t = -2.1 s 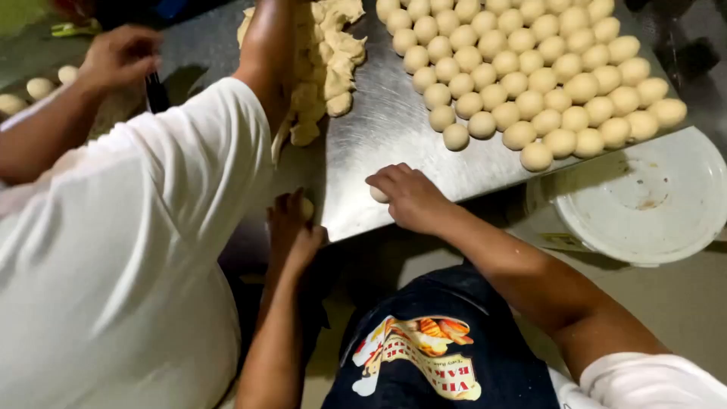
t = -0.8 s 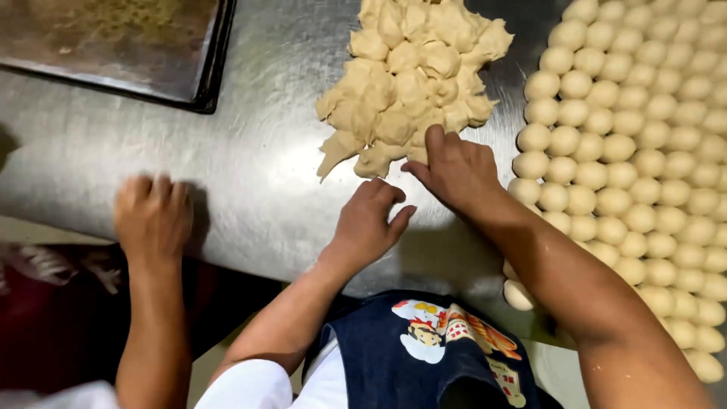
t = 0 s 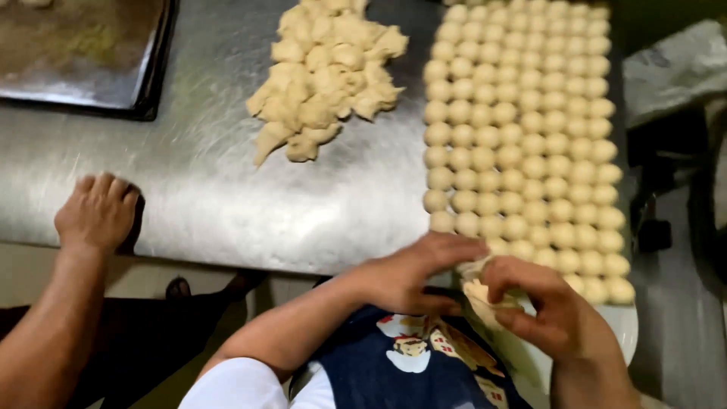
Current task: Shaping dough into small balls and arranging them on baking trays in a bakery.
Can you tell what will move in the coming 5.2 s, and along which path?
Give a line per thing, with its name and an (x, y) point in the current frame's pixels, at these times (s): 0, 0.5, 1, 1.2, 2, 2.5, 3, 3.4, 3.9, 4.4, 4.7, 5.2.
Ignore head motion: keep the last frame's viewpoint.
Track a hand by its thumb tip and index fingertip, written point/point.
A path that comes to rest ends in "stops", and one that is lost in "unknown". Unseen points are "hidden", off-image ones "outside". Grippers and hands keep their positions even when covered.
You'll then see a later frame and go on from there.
small dough ball: (483, 298) (456, 341) (347, 335) (354, 231) hidden hidden hidden hidden hidden hidden hidden hidden
left hand: (456, 312)/(482, 251) (428, 271)/(463, 304) (350, 320)/(353, 326) (318, 349)/(312, 367) (301, 196)/(284, 205) (289, 178)/(272, 192) (303, 167)/(290, 179) (289, 186)/(273, 195) (286, 185)/(270, 196) (273, 197)/(256, 209) (301, 183)/(287, 191) (305, 172)/(302, 173)
right hand: (499, 312)/(499, 306) (468, 373)/(476, 323) (328, 345)/(337, 329) (343, 231)/(357, 218) (342, 204)/(348, 199) (341, 183)/(344, 171) (333, 187)/(337, 176) (342, 194)/(342, 182) (340, 189)/(343, 179) (344, 201)/(351, 190) (326, 197)/(335, 183) (329, 188)/(331, 185)

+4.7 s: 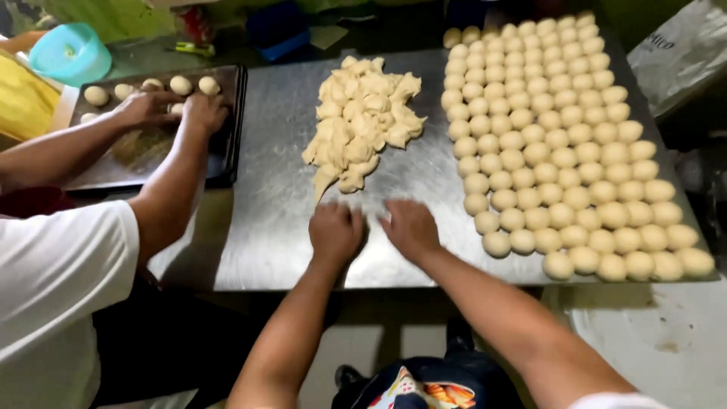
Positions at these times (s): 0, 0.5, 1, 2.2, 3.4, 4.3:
left hand: (357, 210)/(346, 219) (360, 200)/(357, 202) (339, 243)/(332, 239) (410, 237)/(388, 219) (367, 163)/(364, 159) (349, 214)/(336, 222)
right hand: (379, 219)/(385, 206) (381, 211)/(382, 208) (390, 211)/(394, 205) (503, 227)/(506, 202) (479, 278)/(482, 263) (374, 226)/(380, 214)

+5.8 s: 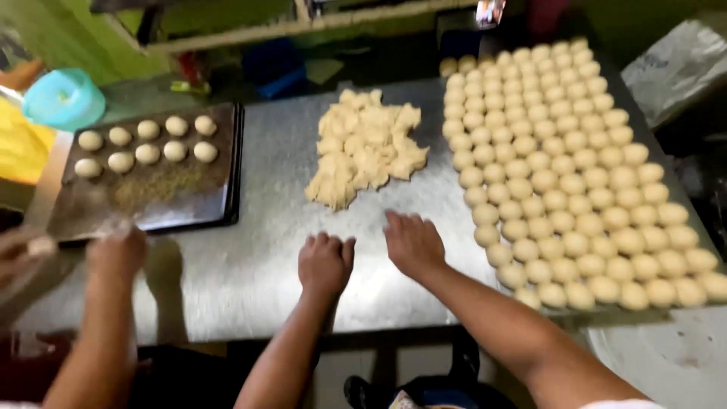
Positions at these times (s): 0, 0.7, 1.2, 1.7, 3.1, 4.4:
small dough ball: hidden hidden hidden hidden (450, 69) (436, 66)
small dough ball: hidden hidden hidden hidden (412, 92) (419, 70)
left hand: (350, 240)/(338, 250) (358, 268)/(345, 270) (364, 251)/(357, 253) (351, 258)/(345, 255) (349, 277)/(338, 262) (355, 205)/(346, 186)
right hand: (387, 230)/(390, 216) (394, 244)/(396, 237) (389, 233)/(391, 224) (394, 237)/(399, 231) (413, 107)/(403, 87) (418, 239)/(418, 216)

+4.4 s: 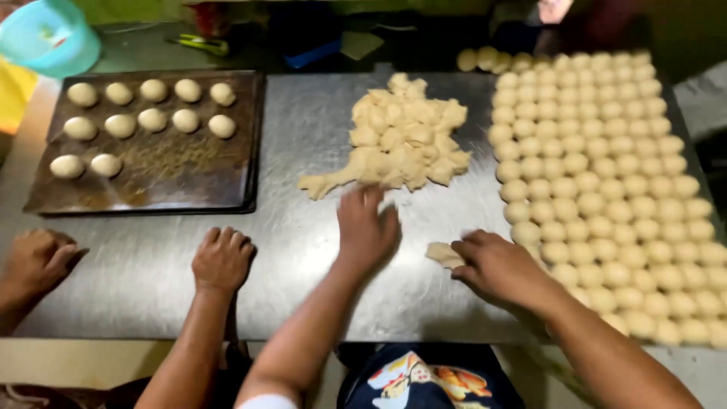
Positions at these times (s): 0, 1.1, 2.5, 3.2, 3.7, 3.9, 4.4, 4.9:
small dough ball: (366, 185) (328, 186) hidden hidden hidden hidden hidden hidden
left hand: (394, 215)/(386, 193) (331, 219)/(330, 215) (392, 283)/(375, 287) (410, 274)/(392, 283) (407, 263)/(388, 269) (395, 289)/(379, 296) (407, 265)/(386, 273) (407, 245)/(386, 252)
right hand: (460, 259)/(460, 233) (454, 269)/(452, 261) (452, 286)/(448, 264) (432, 267)/(433, 252) (423, 264)/(421, 247) (439, 287)/(441, 270) (430, 280)/(430, 271) (429, 250)/(432, 242)

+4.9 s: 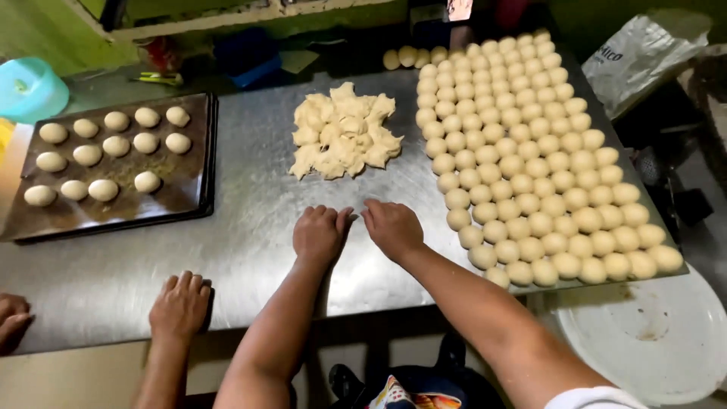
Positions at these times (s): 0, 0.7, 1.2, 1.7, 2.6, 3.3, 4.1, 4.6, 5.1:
small dough ball: hidden hidden hidden (406, 252) hidden (412, 66) stops
small dough ball: hidden hidden hidden hidden (390, 101) (394, 71) (394, 71) (387, 63) hidden
left hand: (348, 209)/(333, 221) (345, 225)/(337, 220) (331, 242)/(325, 240) (350, 293)/(344, 263) (325, 243)/(317, 232) (198, 298)/(196, 300) (179, 265)/(179, 268) (179, 271)/(179, 275) (325, 238)/(320, 228)
right hand: (366, 210)/(369, 203) (362, 216)/(368, 217) (396, 231)/(397, 221) (408, 263)/(397, 241) (392, 112)/(381, 93) (386, 33)/(393, 49) (382, 57)/(386, 48) (377, 63)/(381, 33) (357, 61)/(361, 38)

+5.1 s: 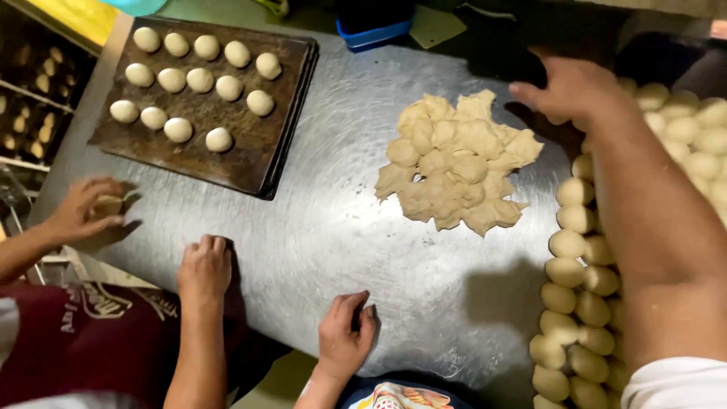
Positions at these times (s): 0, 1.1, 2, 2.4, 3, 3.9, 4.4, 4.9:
small dough piece: hidden (699, 164) (462, 344) hidden hidden hidden hidden hidden
small dough piece: hidden hidden outside (362, 353) hidden hidden hidden hidden
left hand: (367, 310)/(366, 295) (451, 238)/(449, 219) outside (365, 356)/(354, 348) (406, 300)/(382, 297) (368, 340)/(350, 334) (364, 341)/(346, 335) (363, 334)/(345, 338)
right hand: (507, 95)/(529, 54) (653, 261)/(709, 167) (460, 365)/(463, 338) (429, 382)/(434, 351) (430, 337)/(440, 320) (455, 386)/(463, 367) (438, 379)/(449, 364) (445, 382)/(450, 369)

